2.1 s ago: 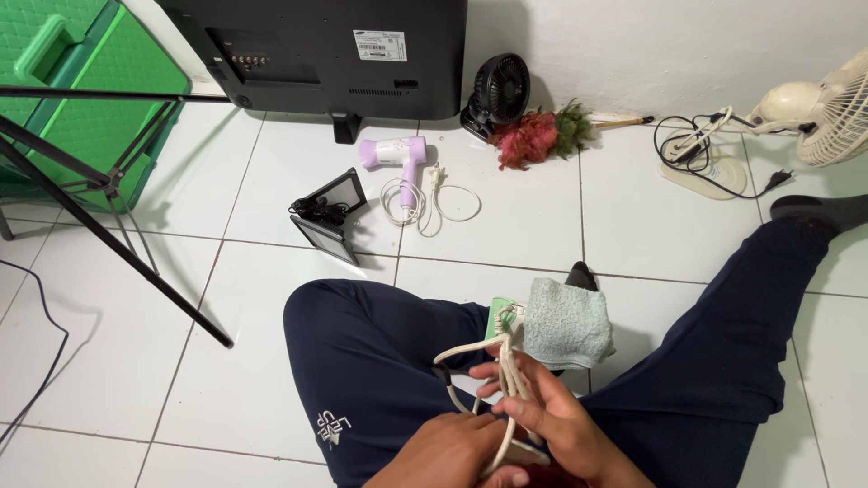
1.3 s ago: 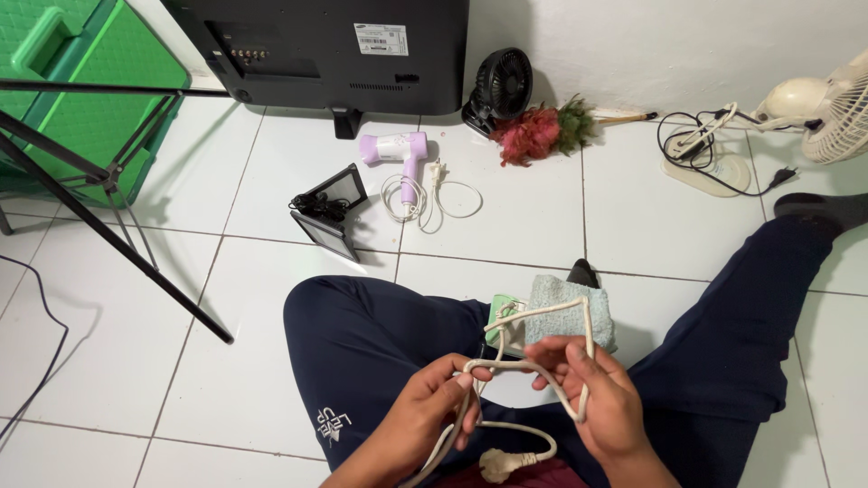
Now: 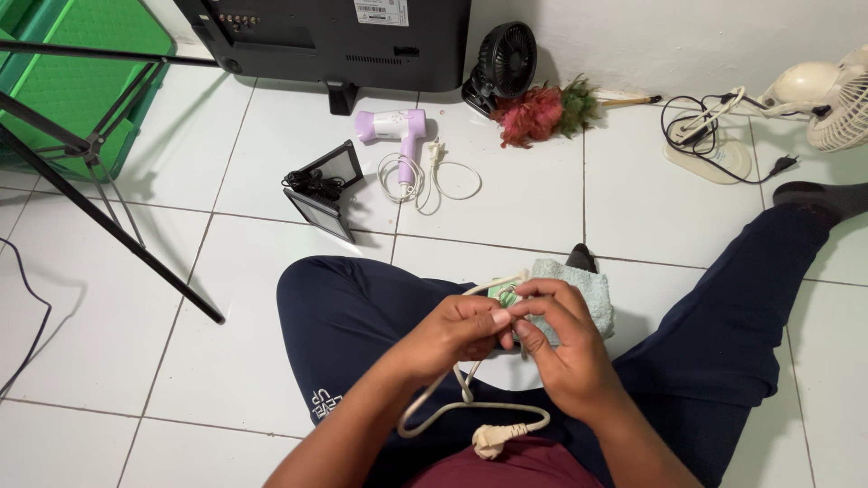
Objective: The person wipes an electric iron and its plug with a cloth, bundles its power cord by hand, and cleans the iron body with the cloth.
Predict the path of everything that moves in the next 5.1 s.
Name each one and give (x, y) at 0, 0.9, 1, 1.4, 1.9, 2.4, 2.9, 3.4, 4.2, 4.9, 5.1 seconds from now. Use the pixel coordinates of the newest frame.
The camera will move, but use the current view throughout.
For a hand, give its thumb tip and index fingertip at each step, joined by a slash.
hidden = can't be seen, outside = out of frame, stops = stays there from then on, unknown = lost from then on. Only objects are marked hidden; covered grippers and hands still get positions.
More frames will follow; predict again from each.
white power cord with plug: (499, 320) (518, 326) (518, 327) (517, 326) (511, 330) (511, 322) (499, 324) (510, 331) (514, 321) (519, 334) (525, 331)
left hand: (503, 311)/(505, 342) (510, 337)/(516, 326) (513, 339)/(516, 327) (507, 339)/(514, 325) (504, 335)/(508, 329) (505, 314)/(497, 311) (475, 348)/(471, 349) (507, 345)/(515, 320) (504, 326)/(505, 317) (511, 335)/(520, 327) (517, 336)/(525, 326)
right hand: (518, 323)/(513, 310) (526, 335)/(529, 330) (524, 335)/(529, 329) (523, 330)/(529, 327) (517, 335)/(524, 323) (521, 325)/(517, 304) (557, 316)/(576, 261) (538, 358)/(550, 285) (551, 338)/(532, 357) (529, 357)/(513, 365) (554, 339)/(542, 368)

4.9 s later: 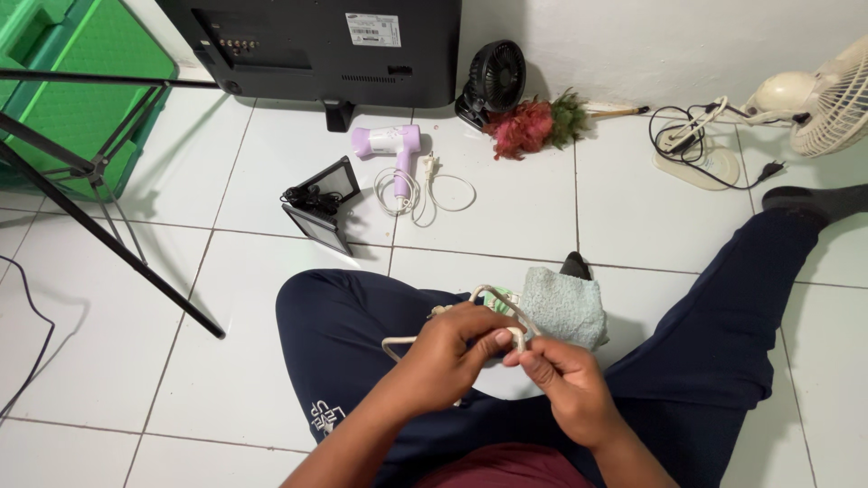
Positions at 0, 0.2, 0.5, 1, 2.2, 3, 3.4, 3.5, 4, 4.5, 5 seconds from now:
white power cord with plug: (515, 335) (521, 332) (528, 335) (497, 342) (500, 318) (465, 302) (469, 300) (471, 303) (467, 311) (456, 303) (457, 314)
left hand: (507, 336)/(516, 328) (512, 336)/(520, 326) (518, 338)/(526, 323) (515, 294)/(520, 325) (510, 274)/(517, 280) (442, 242)/(445, 227) (452, 296)/(438, 281) (475, 327)/(461, 321) (494, 371)/(484, 366) (452, 321)/(449, 306) (466, 333)/(466, 324)
right hand: (526, 358)/(511, 366) (549, 339)/(539, 368) (562, 332)/(552, 359) (553, 314)/(543, 335) (569, 286)/(554, 267) (566, 284)/(549, 257) (521, 298)/(503, 280) (517, 302)/(496, 280) (513, 322)/(495, 295) (521, 325)/(512, 289) (485, 384)/(479, 339)

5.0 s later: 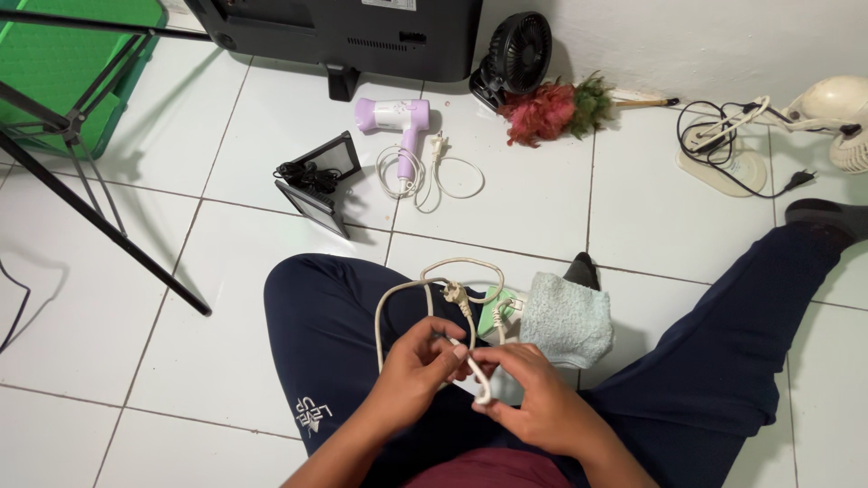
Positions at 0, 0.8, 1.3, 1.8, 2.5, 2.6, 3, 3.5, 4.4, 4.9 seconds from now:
white power cord with plug: (454, 328) (455, 301) (462, 339) (471, 331) (467, 297) (467, 297) (467, 291) (481, 298) (466, 314) (505, 322)
left hand: (463, 351)/(463, 339) (411, 350)/(429, 331) (420, 323)/(443, 321) (442, 330)/(464, 326) (441, 303)/(444, 275) (436, 297)/(442, 278) (440, 298)/(446, 286) (458, 308)/(463, 293) (438, 306)/(449, 298) (469, 318)/(476, 301)
right hand: (480, 407)/(476, 357) (538, 347)/(527, 339) (500, 394)/(491, 350) (505, 383)/(536, 301) (562, 355)/(527, 333) (559, 356)/(525, 335) (533, 360)/(518, 330) (531, 417)/(500, 366) (469, 438)/(461, 407) (509, 364)/(496, 366)

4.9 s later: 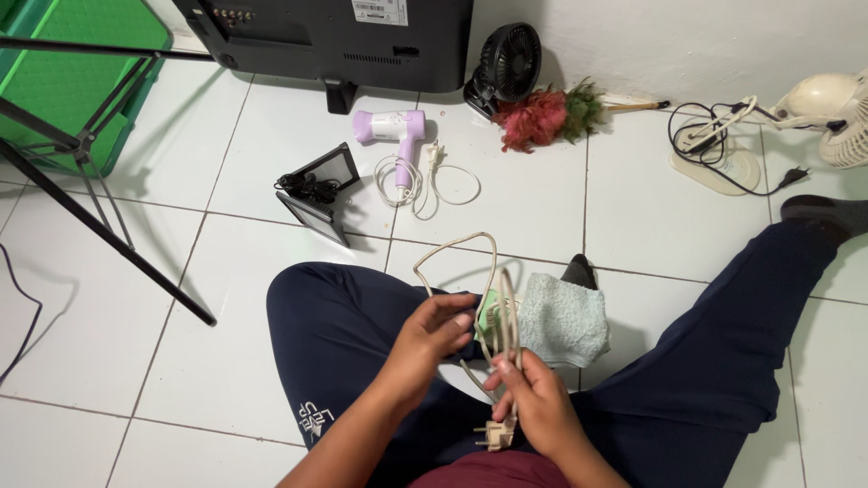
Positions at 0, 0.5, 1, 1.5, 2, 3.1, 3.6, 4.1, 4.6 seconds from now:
white power cord with plug: (499, 323) (493, 339) (467, 344) (486, 344) (498, 342) (527, 342) (522, 347) (521, 367) (490, 379)
left hand: (463, 319)/(470, 302) (480, 336)/(468, 312) (481, 312)/(474, 277) (476, 292)/(505, 291) (484, 251)/(481, 217) (519, 329)/(529, 323) (504, 316)/(523, 323) (407, 330)/(393, 302) (430, 322)/(448, 301)
right hand: (504, 364)/(492, 366) (496, 389)/(484, 392) (478, 406)/(482, 386) (512, 369)/(504, 337) (530, 352)/(514, 343) (543, 347)/(516, 327) (528, 356)/(516, 349) (534, 361)/(513, 353) (492, 374)/(472, 388)

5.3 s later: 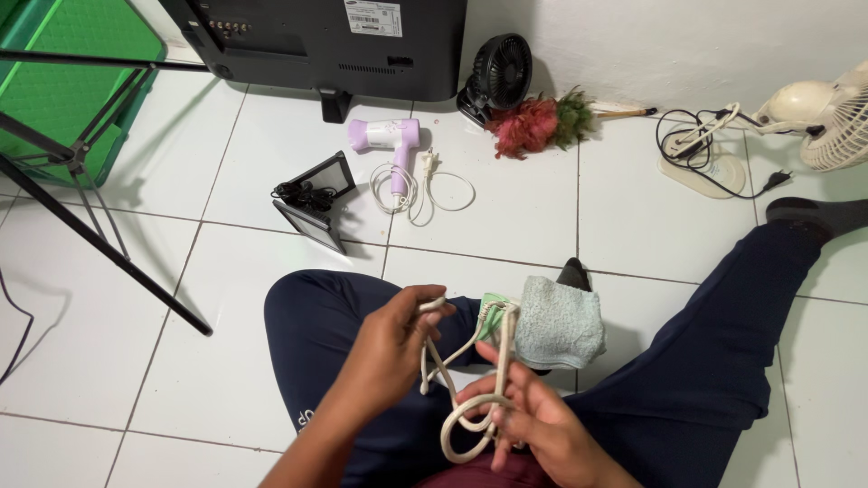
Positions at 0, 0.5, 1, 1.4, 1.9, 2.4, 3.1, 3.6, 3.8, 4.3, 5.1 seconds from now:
white power cord with plug: (477, 385) (487, 386) (487, 367) (491, 361) (502, 377) (454, 333) (431, 337) (481, 336) (520, 335) (484, 357) (448, 330)
left hand: (437, 313)/(441, 290) (451, 310)/(469, 315) (411, 292)/(427, 284) (445, 305)/(458, 291) (509, 367)/(505, 337) (443, 303)/(435, 285) (402, 310)/(406, 302) (467, 365)/(456, 310) (495, 406)/(491, 350) (445, 352)/(456, 339) (422, 338)/(429, 340)
right hand: (498, 409)/(483, 344) (508, 383)/(460, 372) (533, 353)/(505, 333) (528, 359)/(513, 334) (495, 371)/(481, 377) (480, 394)/(457, 347) (473, 384)/(476, 309) (492, 329)/(489, 316) (520, 324)/(512, 312) (508, 362)/(501, 361) (469, 346)/(479, 328)

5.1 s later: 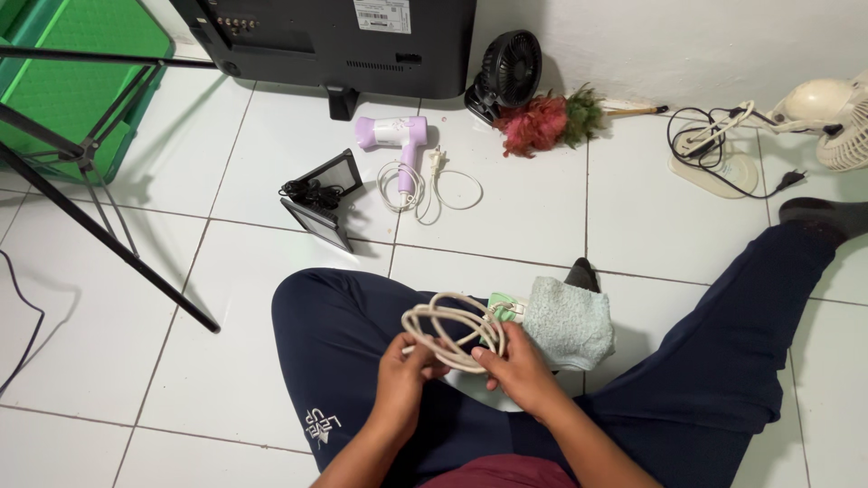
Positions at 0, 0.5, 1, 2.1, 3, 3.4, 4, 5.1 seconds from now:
white power cord with plug: (453, 332) (454, 328) (455, 333) (436, 314) (425, 283) (438, 227) (442, 219) (452, 160)
green and white electric iron: (510, 313) (510, 313) (510, 313) (510, 313) (510, 313) (508, 318) (516, 307) (622, 255)
light blue cloth: (568, 323) (568, 323) (568, 323) (568, 323) (568, 323) (532, 308) (544, 301) (756, 269)
left hand: (427, 340)/(434, 342) (418, 326)/(429, 333) (417, 329)/(435, 331) (412, 326)/(428, 323) (410, 284)/(417, 289) (429, 227)/(434, 231) (429, 215)/(435, 221) (432, 161)/(440, 158)
right hand: (474, 348)/(483, 330) (501, 336)/(488, 320) (497, 354)/(483, 328) (486, 326)/(459, 282) (525, 309)/(538, 269) (521, 360)/(533, 281) (535, 338)/(534, 289) (610, 284)/(627, 216)

